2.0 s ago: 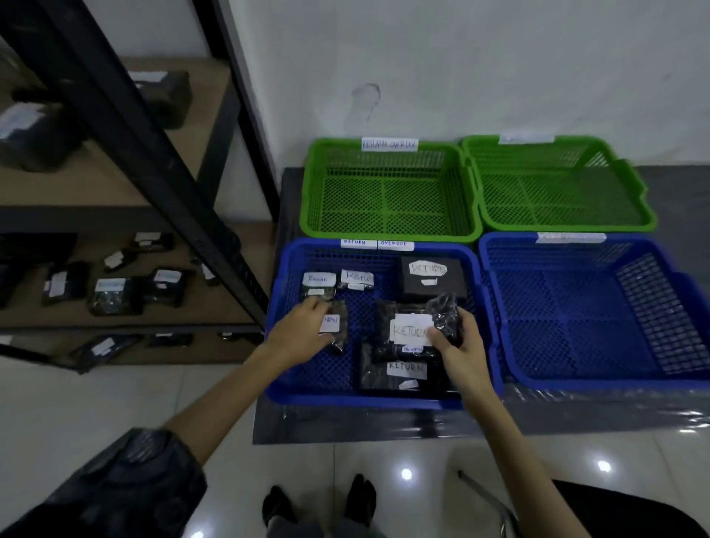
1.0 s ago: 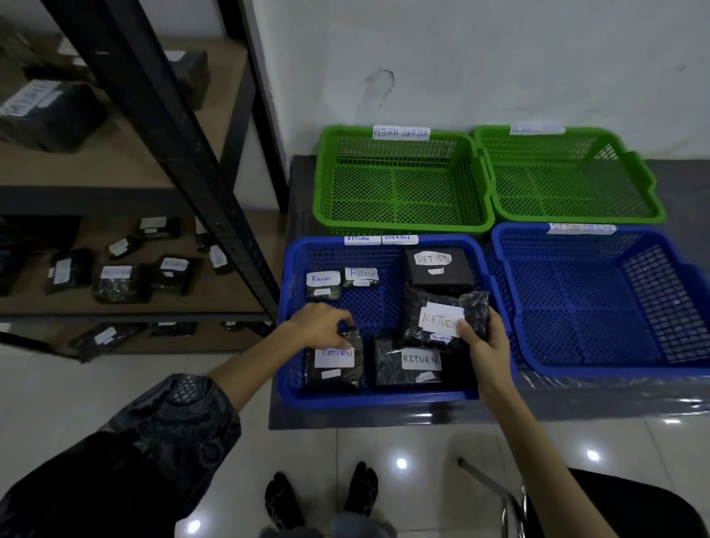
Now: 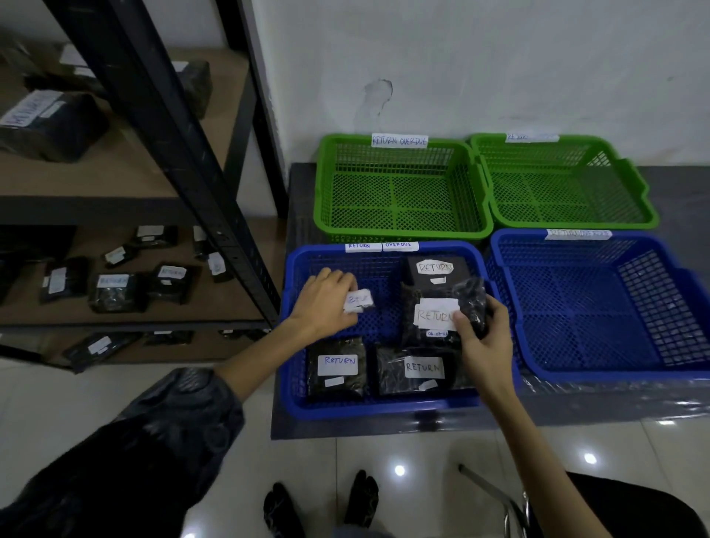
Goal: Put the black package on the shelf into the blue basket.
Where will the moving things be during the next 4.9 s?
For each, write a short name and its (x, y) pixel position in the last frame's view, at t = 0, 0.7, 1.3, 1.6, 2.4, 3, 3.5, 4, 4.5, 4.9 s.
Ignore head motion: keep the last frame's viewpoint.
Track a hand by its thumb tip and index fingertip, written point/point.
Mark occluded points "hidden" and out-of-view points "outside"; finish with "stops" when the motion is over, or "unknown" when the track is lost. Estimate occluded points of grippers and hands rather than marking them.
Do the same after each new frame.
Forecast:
crinkled black plastic package: (442, 315) (380, 294) (375, 301) (370, 300) (375, 304) (373, 301) (379, 300) stops
tiny package labeled Retur: (357, 301) (332, 317) (333, 318) (331, 322) (330, 319) stops
left hand: (357, 310)/(352, 288) (314, 322)/(326, 297) (309, 318)/(329, 296) (310, 317)/(326, 307) (360, 306)/(349, 299) (295, 293)/(284, 272) (294, 288)/(281, 272) stops
right hand: (456, 312)/(474, 294) (396, 284)/(415, 260) (394, 308)/(419, 292) (386, 313)/(406, 306) (372, 318)/(405, 303) (362, 327)/(390, 290) (331, 343)/(344, 312) (329, 327)/(332, 304) (331, 388)/(319, 337) (335, 388)/(318, 344)

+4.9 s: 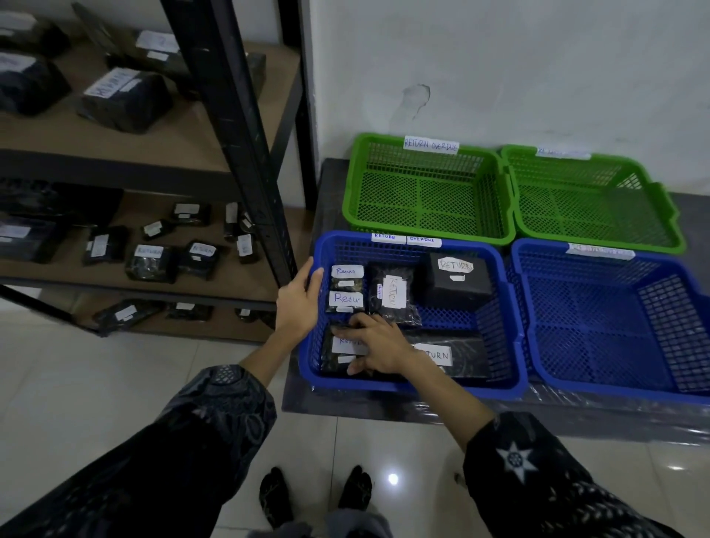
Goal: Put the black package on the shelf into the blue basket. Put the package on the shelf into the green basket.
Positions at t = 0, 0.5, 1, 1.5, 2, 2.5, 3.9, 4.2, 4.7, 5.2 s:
small black rectangular package: hidden hidden outside outside outside outside (8, 271) (185, 313) (425, 221) (408, 180)
left hand: (318, 270)/(307, 256) (279, 242)/(286, 225) outside outside outside outside outside (120, 315)/(142, 290) (373, 217)/(376, 202) (356, 164)/(350, 174)
right hand: (347, 370)/(334, 328) (326, 235)/(330, 222) outside outside outside outside outside/(38, 253) (172, 329)/(209, 305) (419, 236)/(443, 216) (408, 191)/(417, 175)

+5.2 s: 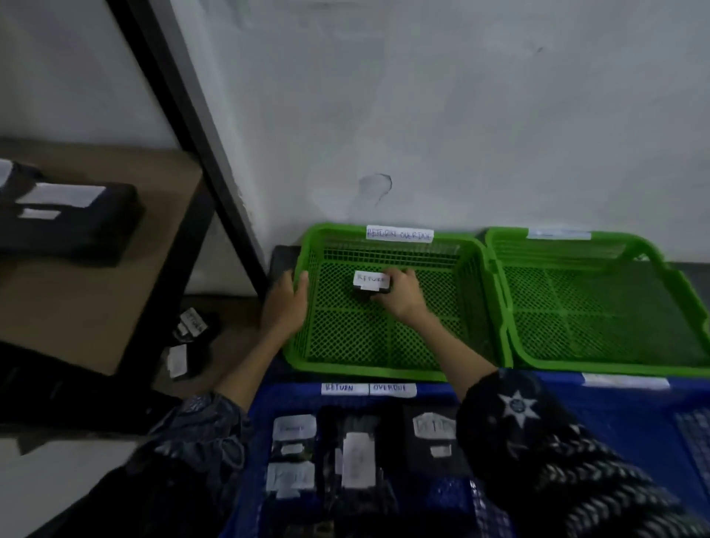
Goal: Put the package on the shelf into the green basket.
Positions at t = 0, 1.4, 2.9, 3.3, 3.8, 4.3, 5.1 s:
small black rectangular package: (372, 285) (331, 266) stops
round black package with black lettering: outside outside outside outside outside outside (340, 405)
left hand: (304, 273)/(300, 279) (280, 371)/(274, 329) outside outside outside outside (322, 402)/(312, 390)
right hand: (374, 298)/(384, 273) (324, 344)/(338, 323) outside outside outside outside (406, 450)/(413, 422)

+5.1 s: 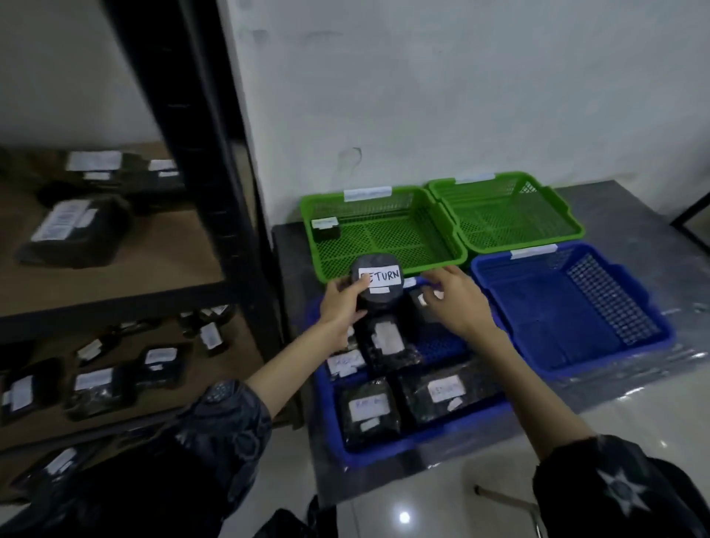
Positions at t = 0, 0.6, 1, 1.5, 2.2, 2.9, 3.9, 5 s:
round black package with black lettering: (377, 280) (377, 228) (360, 226) stops
left hand: (367, 276)/(355, 280) (373, 223)/(362, 233) (370, 225)/(342, 230) (377, 227)/(343, 212) (387, 223)/(373, 200) outside outside outside
right hand: (426, 285)/(424, 275) (435, 217)/(429, 202) (433, 231)/(428, 210) (440, 232)/(435, 212) (423, 208)/(421, 203) outside outside outside

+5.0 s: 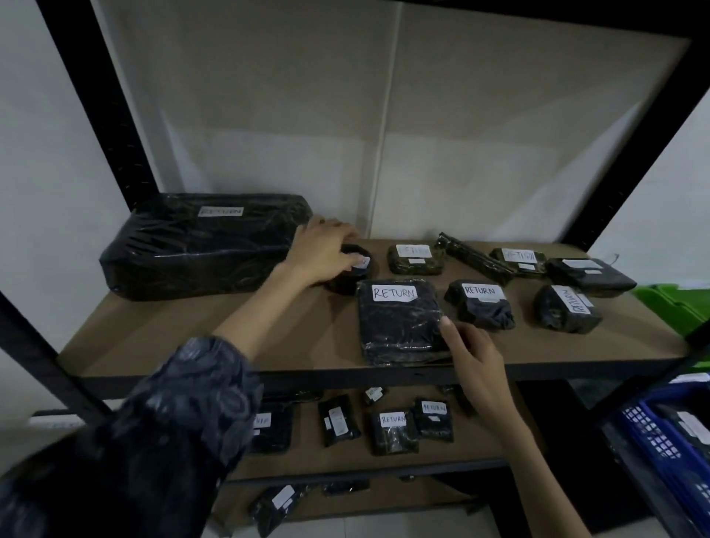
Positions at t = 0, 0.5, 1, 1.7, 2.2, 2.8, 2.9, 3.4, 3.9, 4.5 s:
round black package with blue lettering: (351, 268) (354, 265) (346, 236) (453, 313) (663, 458) (702, 353) (682, 340) (632, 330) (638, 329) (623, 314)
left hand: (365, 253)/(356, 235) (375, 265)/(352, 238) (346, 219)/(340, 199) (440, 278)/(446, 276) (671, 435)/(659, 435) (709, 328)/(698, 340) (687, 317)/(674, 329) (637, 312)/(620, 321) (665, 338)/(628, 309) (648, 323)/(614, 298)
right hand: (444, 320)/(435, 333) (447, 323)/(438, 331) (448, 359)/(456, 332) (523, 380)/(519, 359) outside outside outside (699, 325)/(687, 311) (696, 331)/(689, 317) (696, 332)/(686, 319)

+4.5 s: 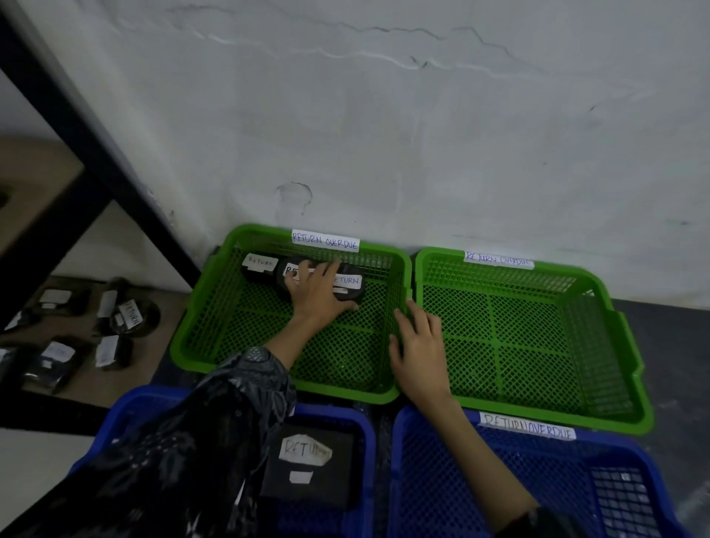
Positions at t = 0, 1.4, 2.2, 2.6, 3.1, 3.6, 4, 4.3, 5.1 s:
lumpy black package: outside outside outside outside outside outside (212, 453) (278, 330) (253, 301)
left hand: (361, 304)/(336, 257) outside outside outside outside outside (112, 432)/(133, 387) (205, 311)/(192, 287) (206, 308)/(211, 308)
right hand: (393, 336)/(399, 311) outside outside outside outside outside (213, 451)/(227, 452) (267, 323)/(300, 333) (258, 294)/(278, 300)

